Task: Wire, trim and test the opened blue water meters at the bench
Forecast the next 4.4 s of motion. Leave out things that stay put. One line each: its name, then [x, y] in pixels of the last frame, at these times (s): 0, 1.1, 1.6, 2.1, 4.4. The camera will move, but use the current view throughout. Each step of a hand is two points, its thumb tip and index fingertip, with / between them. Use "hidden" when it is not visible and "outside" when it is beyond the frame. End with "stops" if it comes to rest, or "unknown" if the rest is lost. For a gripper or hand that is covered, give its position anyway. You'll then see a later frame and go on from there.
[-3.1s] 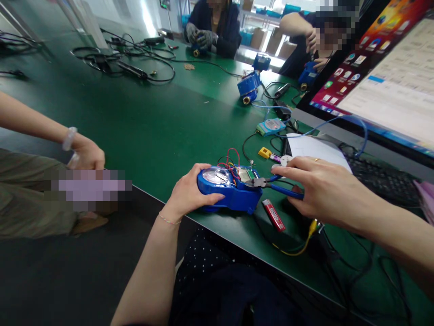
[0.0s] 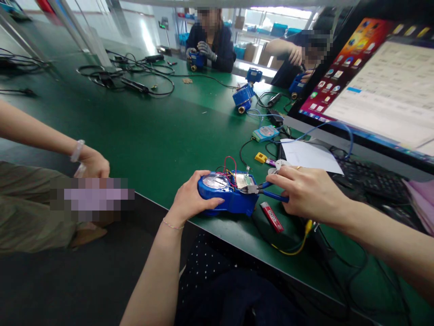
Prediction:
blue water meter: [228, 193] [227, 192] [228, 192] [226, 193] [219, 104]
blue-handled cutting pliers: [267, 190] [274, 188] [302, 216] [335, 249] [369, 250]
left hand: [222, 200]/[210, 174] [221, 199]/[209, 174] [221, 200]/[209, 174] [219, 201]/[207, 175] [294, 150]/[291, 136]
right hand: [285, 191]/[269, 183] [289, 191]/[276, 178] unknown

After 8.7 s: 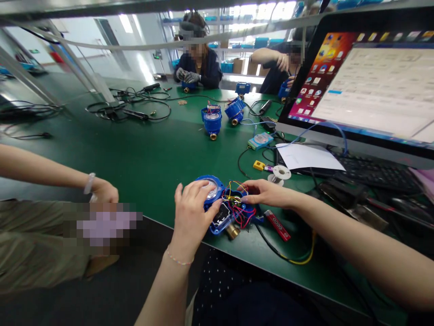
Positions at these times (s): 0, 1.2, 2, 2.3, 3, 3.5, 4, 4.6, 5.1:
red lighter: [277, 225] [277, 225] [271, 218] [281, 200] [267, 201] [261, 204] stops
left hand: [220, 199]/[218, 190] [227, 191]/[228, 195] [232, 195]/[232, 197] [232, 192]/[228, 198] [235, 193]/[231, 199] [243, 189]/[239, 195] stops
right hand: [241, 200]/[236, 196] [241, 189]/[238, 190] [277, 227]/[274, 223] [273, 203]/[273, 204] [252, 180]/[264, 206] [252, 190]/[256, 206] [251, 193]/[255, 205] stops

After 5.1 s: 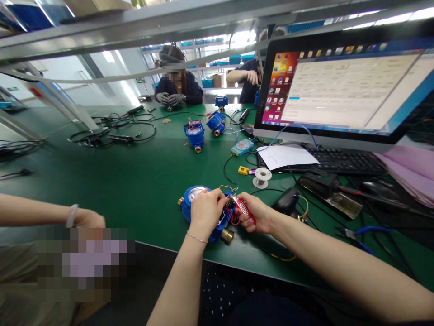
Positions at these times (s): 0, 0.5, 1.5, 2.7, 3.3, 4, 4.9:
right hand: [236, 200]/[238, 209] [237, 198]/[239, 208] [238, 196]/[240, 207] [238, 195]/[241, 206] [239, 190]/[241, 206] [237, 195]/[239, 205] [236, 195]/[240, 208]

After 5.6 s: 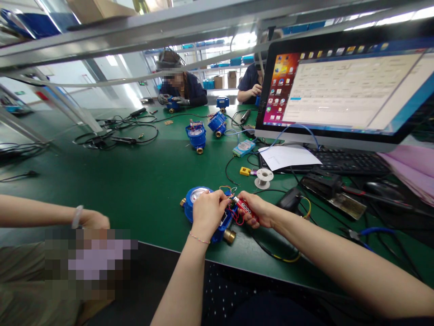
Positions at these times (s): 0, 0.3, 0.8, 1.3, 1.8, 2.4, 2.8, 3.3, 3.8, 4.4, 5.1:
blue water meter: [208, 214] [208, 214] [208, 218] [207, 219] [207, 220] [207, 217] [204, 218] [204, 219] [202, 217] [211, 222] [213, 221]
red lighter: [245, 209] [245, 209] [255, 216] stops
black test cable with yellow and green clips: [304, 217] [304, 217] [304, 217] [304, 217] [304, 217] [304, 217] [304, 217] [304, 217] [304, 217] [304, 217] [307, 226]
left hand: [228, 199]/[225, 204] [228, 199]/[226, 204] [221, 207]/[218, 209] [214, 203]/[215, 210] [211, 198]/[212, 198] [196, 211]/[195, 205] [202, 239]/[190, 205] [196, 206]/[191, 198] [191, 219]/[189, 195] [220, 245]/[185, 208] [231, 252]/[185, 223]
right hand: [237, 198]/[240, 209] [237, 193]/[241, 211] [255, 208]/[252, 207] [220, 199]/[220, 199] [236, 182]/[227, 177] [242, 214]/[223, 199] [220, 187]/[222, 193] [202, 220]/[211, 194] [200, 245]/[210, 203] [226, 224]/[221, 198] [305, 211]/[305, 219]

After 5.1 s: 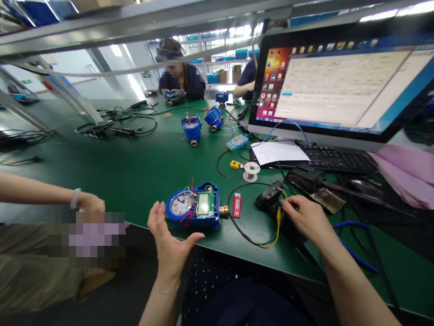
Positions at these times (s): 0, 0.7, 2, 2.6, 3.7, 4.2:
red lighter: [237, 206] [237, 206] [238, 218] [233, 240] [252, 215] [252, 215]
black test cable with yellow and green clips: [280, 214] [224, 240] [222, 260] [225, 262] [201, 240] [204, 246]
left hand: [205, 231]/[165, 203] [220, 249]/[226, 246] [216, 243]/[221, 239] [217, 242]/[221, 243] [193, 218]/[196, 218] [195, 225]/[197, 229]
right hand: [281, 201]/[282, 208] [226, 256]/[228, 265] [234, 215]/[231, 231] [226, 226]/[236, 250] [252, 203]/[248, 224] [253, 205]/[249, 226]

